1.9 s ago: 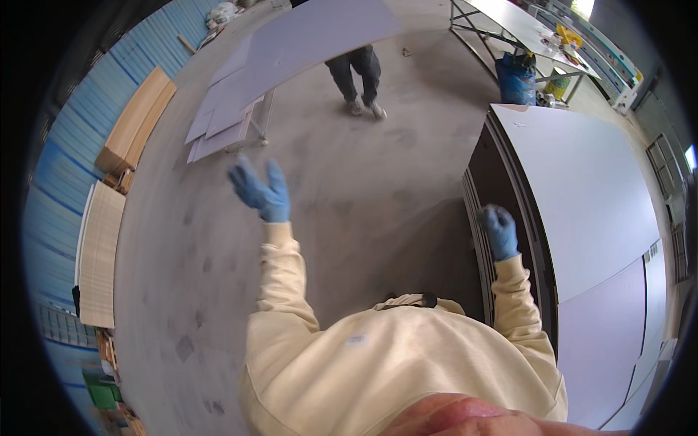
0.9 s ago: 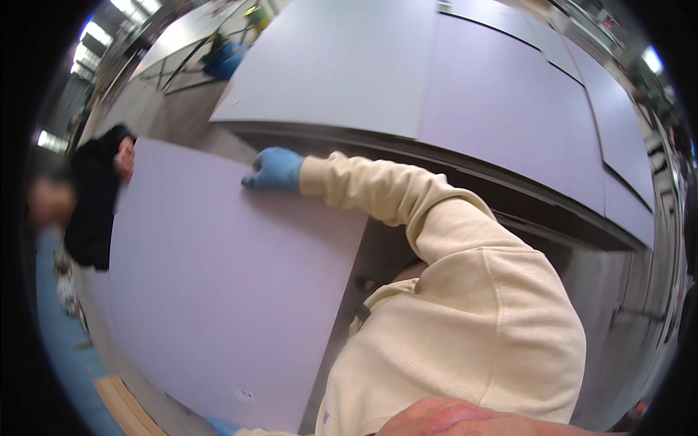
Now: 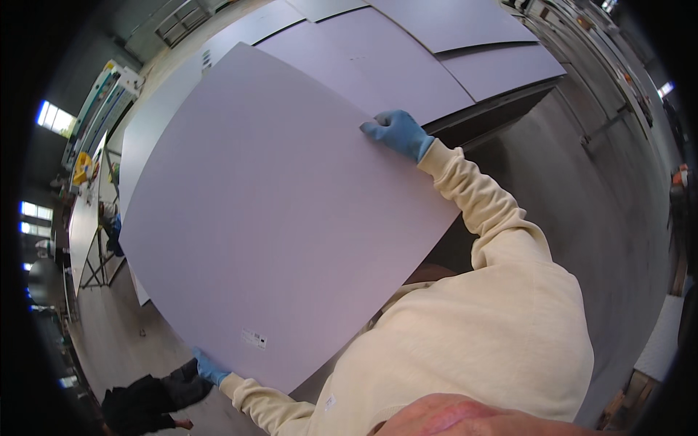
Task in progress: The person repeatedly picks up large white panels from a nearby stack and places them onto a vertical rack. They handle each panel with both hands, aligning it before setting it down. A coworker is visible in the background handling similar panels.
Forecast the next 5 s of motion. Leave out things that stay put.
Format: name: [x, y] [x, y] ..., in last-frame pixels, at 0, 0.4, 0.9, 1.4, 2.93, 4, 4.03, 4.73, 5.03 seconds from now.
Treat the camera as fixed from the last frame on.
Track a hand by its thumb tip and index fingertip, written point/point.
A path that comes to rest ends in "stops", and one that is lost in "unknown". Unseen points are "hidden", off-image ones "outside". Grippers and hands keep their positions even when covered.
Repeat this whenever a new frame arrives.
wide pale lilac panel: [278, 207] [349, 132] [358, 99] [340, 91] [328, 93] [344, 104] [343, 104] [334, 94] [306, 117]
left hand: [190, 345]/[201, 342] [208, 239]/[220, 244] [238, 177]/[245, 196] [234, 157]/[235, 178] [259, 147]/[238, 145] [259, 195]/[241, 215] [260, 195]/[241, 215] [261, 189]/[244, 213] [313, 193]/[286, 213]
right hand: [363, 127]/[376, 138] [446, 91]/[458, 106] [456, 73]/[464, 85] [433, 61]/[442, 72] [428, 63]/[439, 69] [451, 113]/[469, 106] [451, 113]/[469, 106] [452, 117]/[473, 106] [442, 114]/[448, 95]

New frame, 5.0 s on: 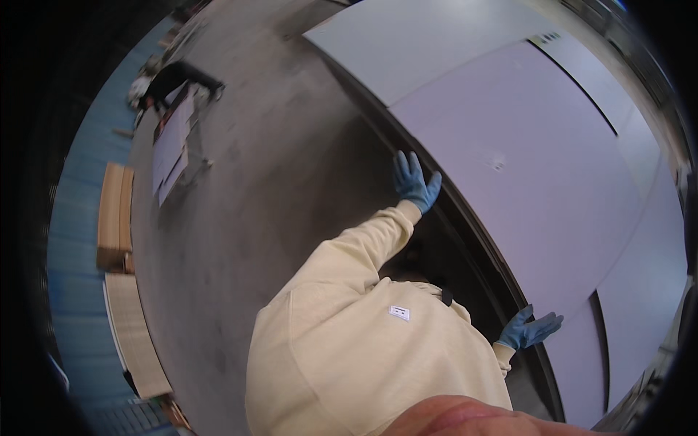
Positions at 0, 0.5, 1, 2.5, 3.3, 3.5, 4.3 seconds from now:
left hand: [437, 177]/[410, 153] [316, 261]/[304, 263] [277, 258]/[274, 264] [310, 260]/[307, 266] stops
right hand: [535, 307]/[555, 312] [413, 232]/[432, 217] [311, 201]/[318, 182] [336, 191]/[344, 175] [334, 196]/[345, 182] stops

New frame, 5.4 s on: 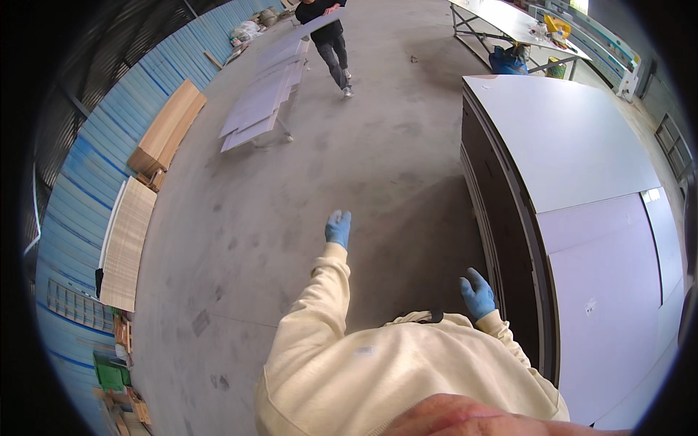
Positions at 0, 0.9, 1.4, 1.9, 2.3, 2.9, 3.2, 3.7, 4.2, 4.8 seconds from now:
long narrow pale lilac panel: [305, 31] [305, 31] [331, 147] [328, 177] [377, 241] outside outside outside stops
left hand: [346, 211]/[344, 212] [261, 134]/[245, 147] [247, 200]/[250, 192] [237, 221]/[244, 204] [288, 257]/[299, 242] [452, 367]/[466, 367] [513, 360]/[520, 364] [542, 405]/[549, 404] [525, 424]/[525, 421] [525, 431]/[522, 429]
right hand: [462, 281]/[471, 271] [482, 229]/[487, 217] [455, 165]/[442, 154] [476, 269]/[477, 242] outside/[529, 417] outside outside outside outside outside

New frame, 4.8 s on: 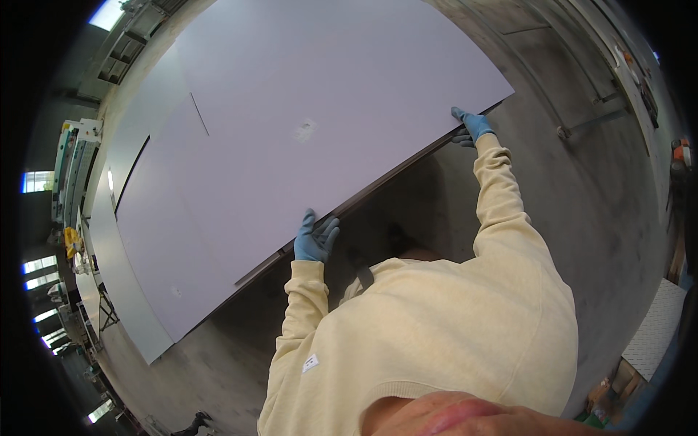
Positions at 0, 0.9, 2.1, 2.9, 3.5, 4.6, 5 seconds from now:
long narrow pale lilac panel: [336, 125] [337, 109] [270, 153] [237, 201] [267, 194] [215, 217] [215, 217]
left hand: [307, 213]/[313, 209] [252, 192]/[229, 189] [264, 189]/[233, 185] [289, 319]/[269, 321] [268, 255]/[241, 238] [267, 282]/[238, 270] [270, 352]/[255, 350]
right hand: [452, 108]/[457, 119] [442, 91]/[454, 88] [328, 130]/[321, 104] [277, 234]/[252, 208] [288, 245]/[267, 222] [287, 243]/[266, 222] [248, 326]/[230, 314]

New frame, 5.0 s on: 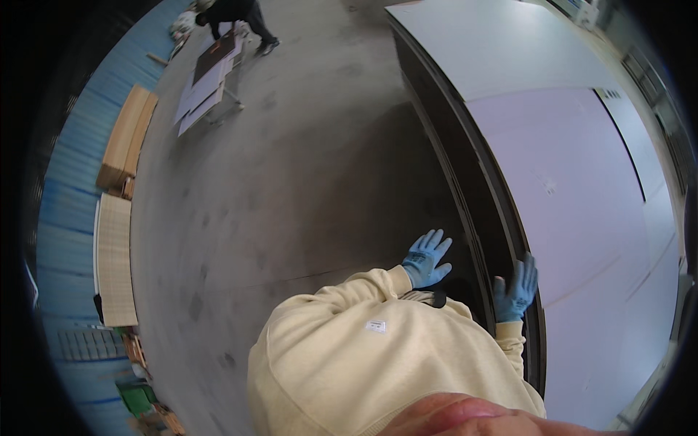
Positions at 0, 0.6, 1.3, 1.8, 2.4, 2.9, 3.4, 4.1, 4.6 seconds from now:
left hand: [449, 267]/[450, 239] [367, 189]/[358, 173] [263, 133]/[259, 131] [238, 120]/[237, 124] [227, 129]/[230, 136] [217, 100]/[219, 104] [220, 93]/[222, 96] [215, 87]/[217, 91] [219, 81]/[220, 84]
right hand: [503, 276]/[522, 262] [410, 159]/[416, 141] [300, 102]/[304, 94] [266, 79]/[270, 75] [241, 71]/[245, 68] [242, 61]/[248, 60] [234, 52]/[238, 51] [230, 52]/[234, 51] [234, 47]/[239, 47]

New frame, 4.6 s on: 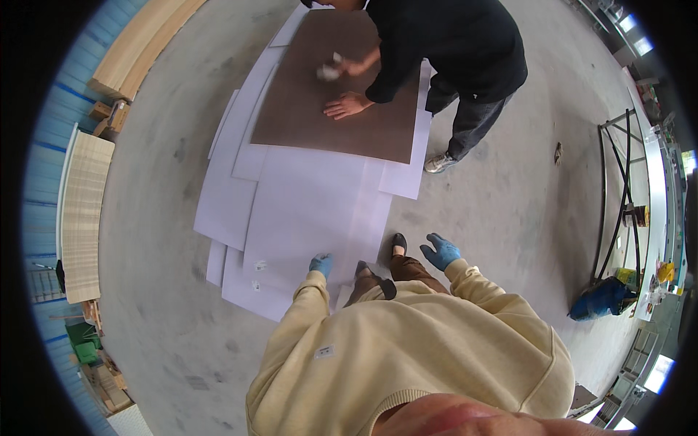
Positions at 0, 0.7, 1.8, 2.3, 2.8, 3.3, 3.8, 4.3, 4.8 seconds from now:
dark brown panel: [340, 87] [340, 87] [411, 127] [411, 146] [390, 141] [382, 128] [357, 126] [363, 126] [349, 132]
left hand: [330, 254]/[329, 256] [336, 202]/[337, 205] [324, 153]/[293, 153] [286, 178]/[290, 179] [253, 205]/[263, 199] [238, 207]/[252, 190] [240, 202]/[256, 187] [227, 181]/[246, 183] [165, 188]/[186, 186]
right hand: [423, 247]/[429, 236] [427, 227]/[434, 220] [519, 198]/[508, 205] [545, 206]/[535, 217] [554, 187]/[543, 195] [569, 189]/[559, 188] [528, 168]/[520, 156] [509, 177]/[503, 164] [499, 202]/[480, 192]

